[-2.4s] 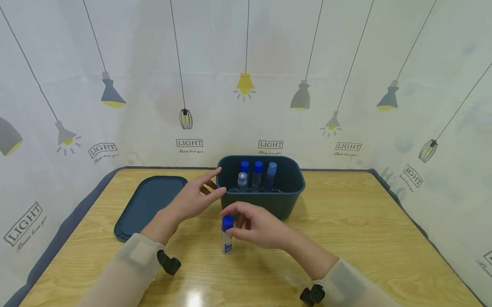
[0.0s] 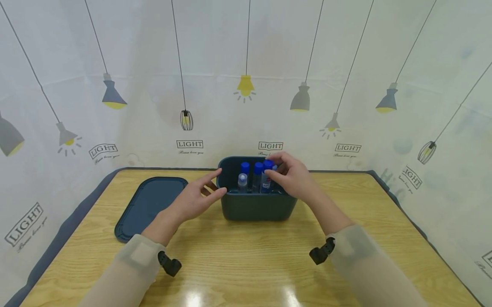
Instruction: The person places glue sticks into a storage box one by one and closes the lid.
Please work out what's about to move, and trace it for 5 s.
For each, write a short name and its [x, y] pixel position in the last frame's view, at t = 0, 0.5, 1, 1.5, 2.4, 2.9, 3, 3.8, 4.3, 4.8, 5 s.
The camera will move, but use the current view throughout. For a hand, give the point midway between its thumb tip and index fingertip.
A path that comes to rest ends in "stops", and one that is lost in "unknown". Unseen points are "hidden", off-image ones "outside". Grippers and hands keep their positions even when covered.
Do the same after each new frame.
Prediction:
glue stick with blue cap: [267, 175] [258, 179] [259, 183] stops
right hand: [265, 165] [258, 169] [258, 175] [258, 176] [257, 177] [258, 175] [258, 173] [290, 166] [297, 179] stops

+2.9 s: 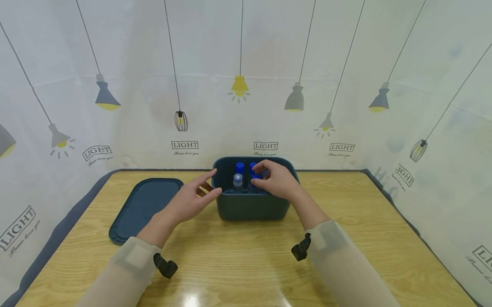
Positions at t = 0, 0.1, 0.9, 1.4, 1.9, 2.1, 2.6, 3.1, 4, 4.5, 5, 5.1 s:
left hand: [222, 179] [222, 179] [222, 178] [222, 179] [222, 178] [222, 179] [206, 184] [165, 200] [126, 221] stops
right hand: [253, 175] [253, 172] [285, 166] [291, 178] stops

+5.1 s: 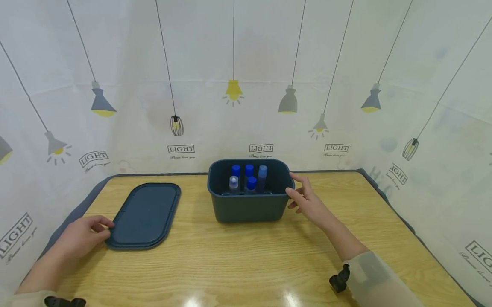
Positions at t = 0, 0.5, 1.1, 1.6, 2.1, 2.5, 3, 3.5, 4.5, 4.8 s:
dark blue box lid: [145, 215] [144, 214] [147, 206] [159, 198] [179, 168] [211, 146] [240, 142] [251, 155] [250, 174] [250, 174]
left hand: [120, 226] [118, 220] [125, 209] [133, 193] [153, 166] [182, 144] [212, 137] [225, 152] [226, 192] [226, 194]

